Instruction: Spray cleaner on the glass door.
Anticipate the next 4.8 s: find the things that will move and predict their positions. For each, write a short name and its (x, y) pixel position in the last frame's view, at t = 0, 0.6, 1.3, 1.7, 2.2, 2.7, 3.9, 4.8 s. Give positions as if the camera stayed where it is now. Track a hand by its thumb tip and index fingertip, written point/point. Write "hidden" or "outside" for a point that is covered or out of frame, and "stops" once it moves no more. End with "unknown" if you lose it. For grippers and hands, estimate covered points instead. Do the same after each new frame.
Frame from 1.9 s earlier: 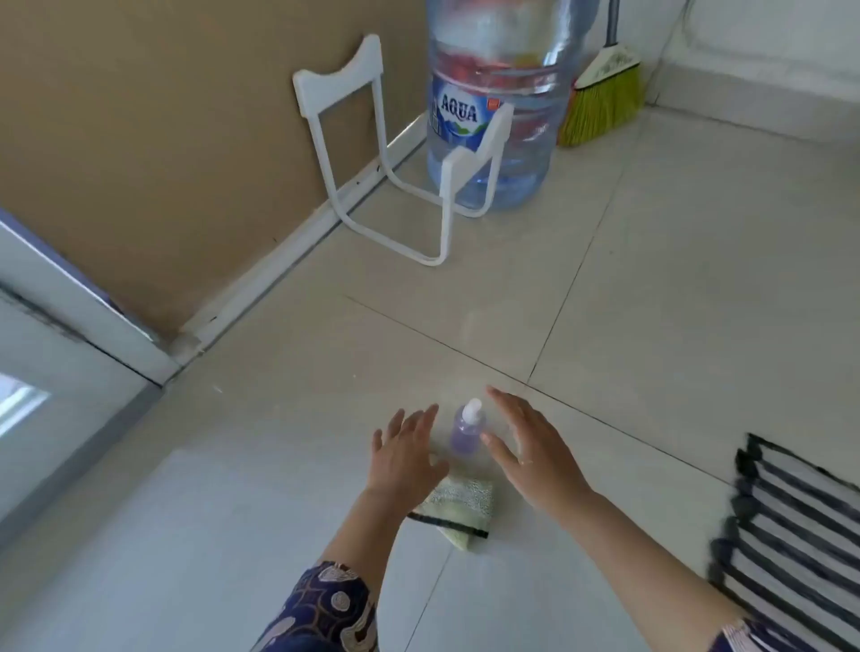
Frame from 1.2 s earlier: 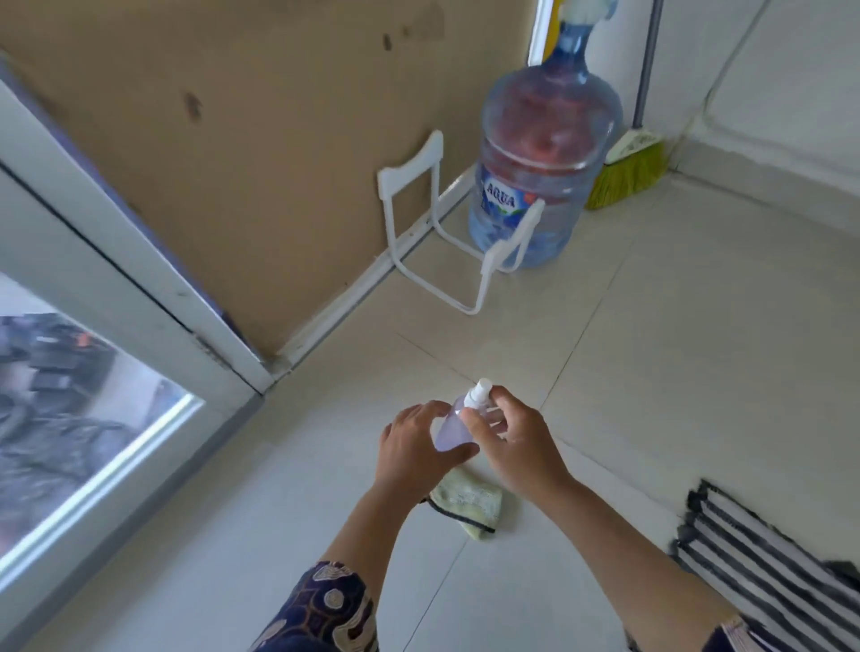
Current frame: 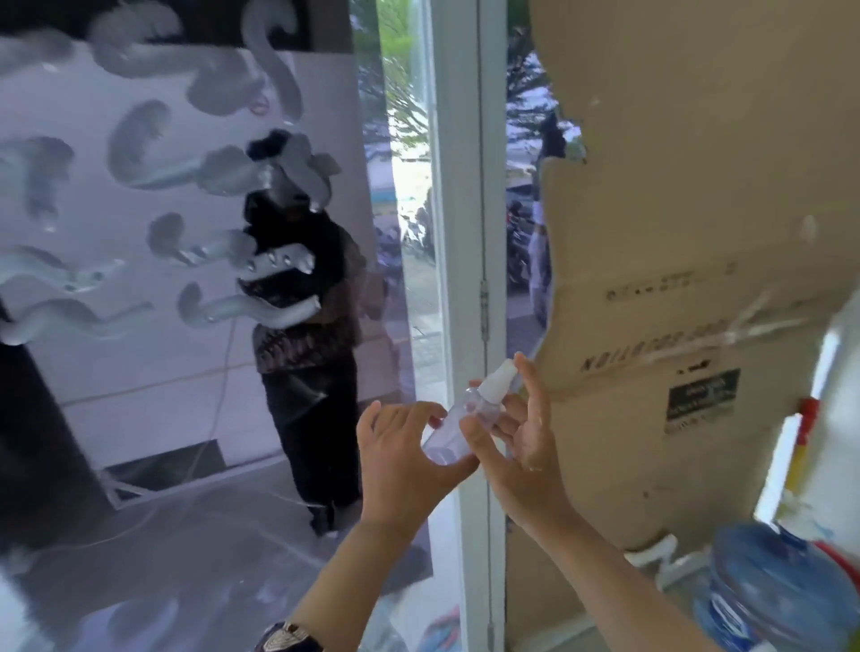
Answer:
small purple spray bottle: (469, 414) (298, 189) (221, 20) (195, 15) (96, 42) (191, 194) (285, 308) (155, 339)
left hand: (484, 445)/(441, 422) (196, 206)/(186, 193) (51, 105)/outside (6, 91)/outside (2, 141)/outside (48, 198)/outside (94, 280)/(24, 229) (93, 346)/outside
right hand: (463, 419)/(505, 355) (279, 175)/(278, 84) outside outside (68, 23)/outside (177, 183)/(150, 119) (276, 297)/(267, 249) (145, 333)/(122, 280)

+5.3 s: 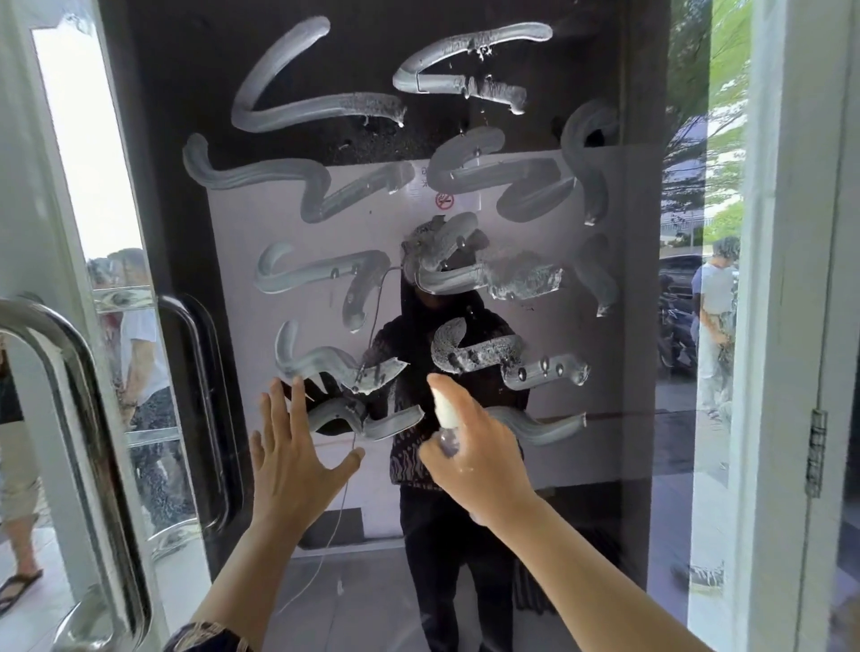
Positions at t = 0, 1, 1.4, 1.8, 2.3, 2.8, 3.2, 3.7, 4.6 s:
small purple spray bottle: (456, 453) (599, 374) (577, 244) (633, 250) (448, 256) (405, 256) (561, 416) outside outside
left hand: (363, 449)/(293, 377) (411, 403)/(354, 334) (401, 298)/(341, 219) (375, 316)/(316, 245) (346, 337)/(265, 279) (343, 340)/(258, 289) (432, 432)/(365, 368) (634, 632)/(571, 539) outside
right hand: (429, 435)/(422, 375) (569, 347)/(598, 287) (551, 211)/(569, 152) (609, 212)/(650, 161) (415, 236)/(413, 160) (374, 237)/(370, 163) (529, 392)/(543, 328) (793, 648)/(812, 615) outside

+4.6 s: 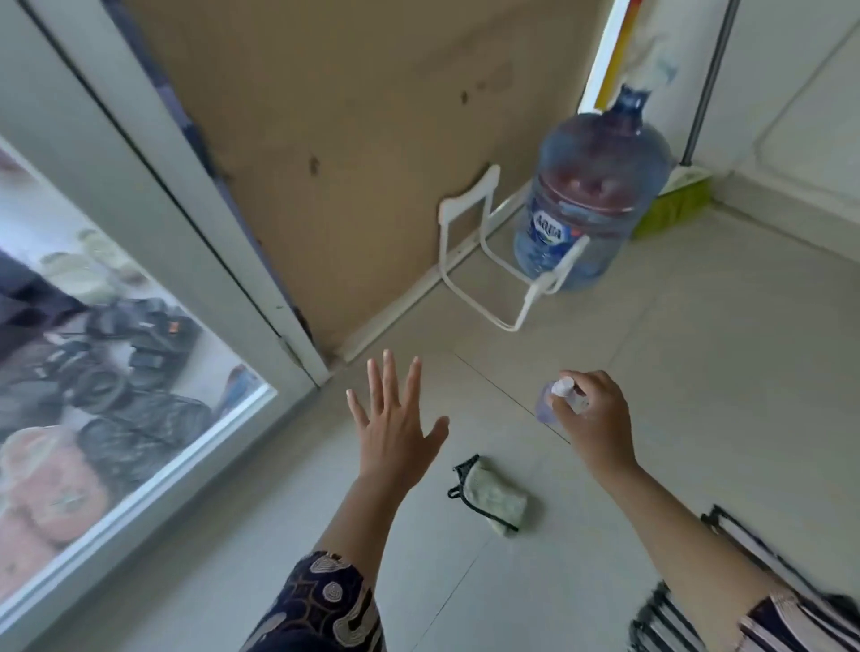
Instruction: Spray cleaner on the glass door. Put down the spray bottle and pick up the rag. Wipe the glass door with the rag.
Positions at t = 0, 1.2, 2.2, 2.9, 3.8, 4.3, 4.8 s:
small purple spray bottle: (558, 401) (543, 458) (543, 458) (543, 458) hidden hidden hidden
green rag with black trim: (490, 495) (490, 495) (474, 465) hidden hidden hidden hidden
left hand: (446, 410)/(412, 351) (487, 486)/(491, 457) (457, 445)/(452, 450) unknown
right hand: (557, 396)/(553, 386) (539, 485)/(545, 481) (492, 433)/(492, 430) unknown

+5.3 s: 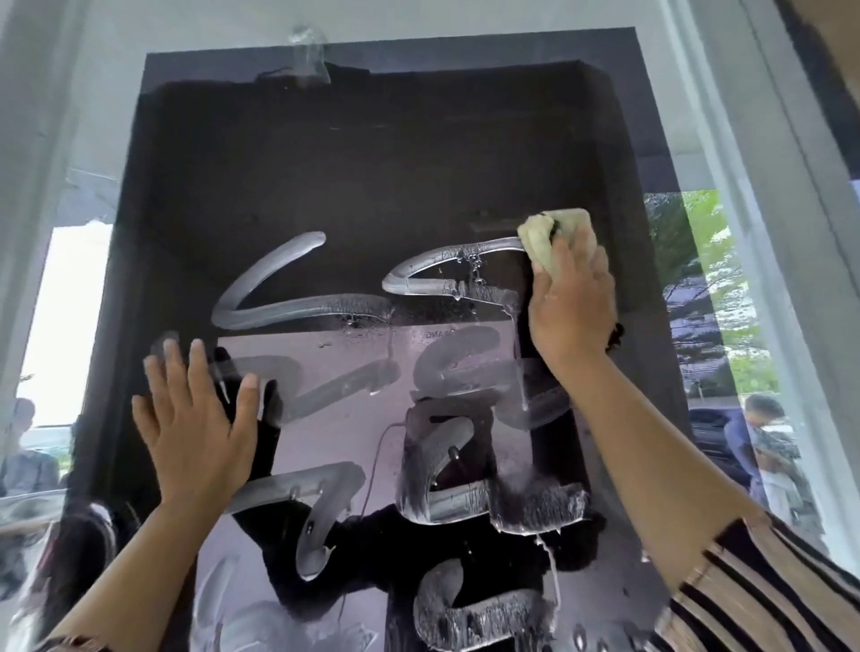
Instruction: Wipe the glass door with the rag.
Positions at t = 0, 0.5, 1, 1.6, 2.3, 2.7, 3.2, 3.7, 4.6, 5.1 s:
green rag with black trim: (564, 262) (434, 318) (597, 306) (367, 390) (285, 263) (344, 315) (227, 294) (251, 414) (275, 558) (533, 443)
left hand: (250, 376)/(193, 339) (245, 384)/(193, 343) (247, 386)/(191, 348) (228, 385)/(184, 341) (196, 385)/(145, 343) (178, 386)/(141, 342) (146, 392)/(114, 348) (132, 434)/(127, 381) (148, 468)/(134, 412) (172, 515)/(144, 461)
right hand: (546, 266)/(562, 228) (451, 340)/(439, 310) (577, 314)/(612, 274) (390, 416)/(365, 386) (287, 278)/(266, 233) (370, 341)/(350, 299) (232, 310)/(208, 272) (287, 425)/(227, 407) (320, 592)/(237, 560) (524, 471)/(551, 424)

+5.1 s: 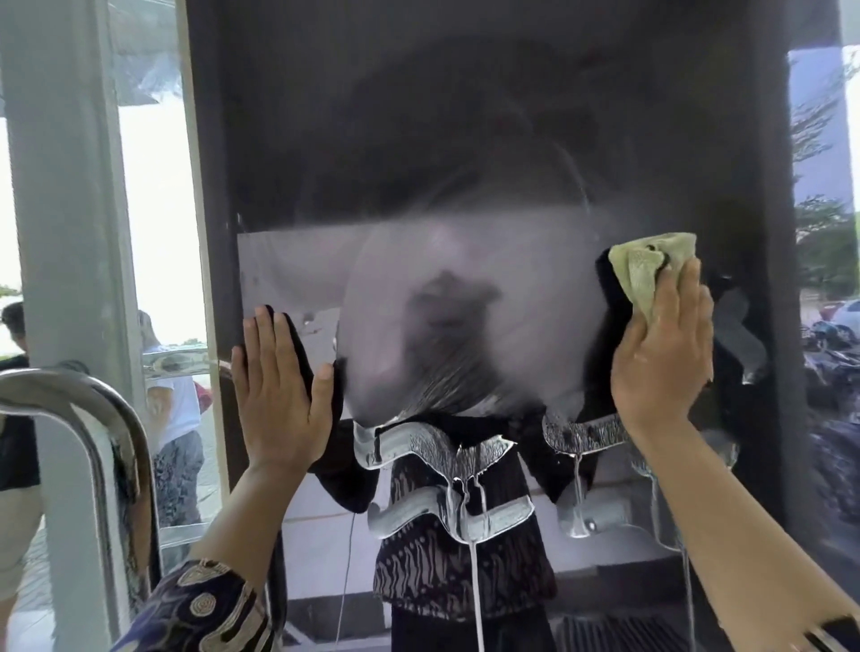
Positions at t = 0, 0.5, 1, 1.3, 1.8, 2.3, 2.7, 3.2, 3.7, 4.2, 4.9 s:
green rag with black trim: (656, 285) (394, 262) (383, 379) (417, 224) (247, 243) (340, 435) (547, 261) (756, 288) (588, 172) (706, 246) (527, 445)
left hand: (324, 355)/(278, 312) (309, 354)/(271, 310) (304, 379)/(263, 329) (272, 360)/(237, 315) (230, 309)/(185, 267) (227, 348)/(190, 302) (352, 358)/(297, 311) (410, 363)/(349, 321) (433, 342)/(369, 300) (437, 343)/(373, 300) (426, 402)/(365, 356)
right hand: (645, 310)/(677, 266) (399, 295)/(372, 252) (419, 396)/(361, 376) (428, 257)/(405, 209) (255, 265)/(202, 233) (363, 443)/(311, 442) (568, 285)/(542, 241) (744, 314)/(776, 270) (593, 196)/(580, 137) (721, 276)/(704, 236) (549, 474)/(506, 443)

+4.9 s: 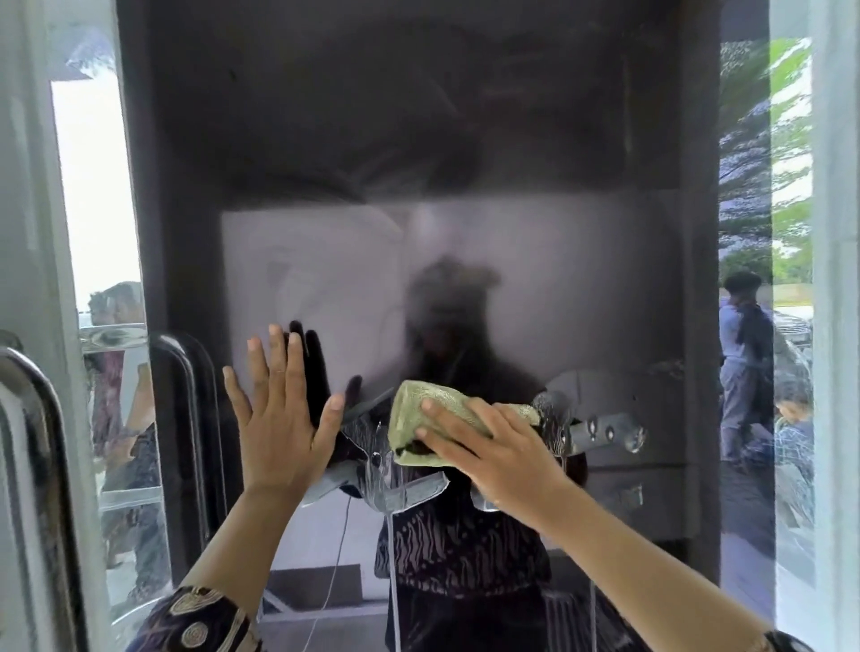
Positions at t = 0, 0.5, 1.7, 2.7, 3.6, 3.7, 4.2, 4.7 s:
green rag with black trim: (446, 425) (658, 327) (536, 462) (433, 447) (372, 455) (378, 513) (449, 382) (327, 463)
left hand: (340, 380)/(289, 334) (350, 410)/(300, 365) (337, 455)/(281, 412) (311, 464)/(265, 427) (297, 463)/(252, 433) (290, 464)/(250, 433) (291, 456)/(247, 421) (255, 456)/(234, 415)
right hand: (469, 453)/(422, 421) (666, 362)/(670, 321) (559, 476)/(532, 443) (437, 471)/(417, 432) (382, 466)/(347, 443) (383, 526)/(351, 506) (459, 398)/(437, 366) (334, 482)/(298, 461)

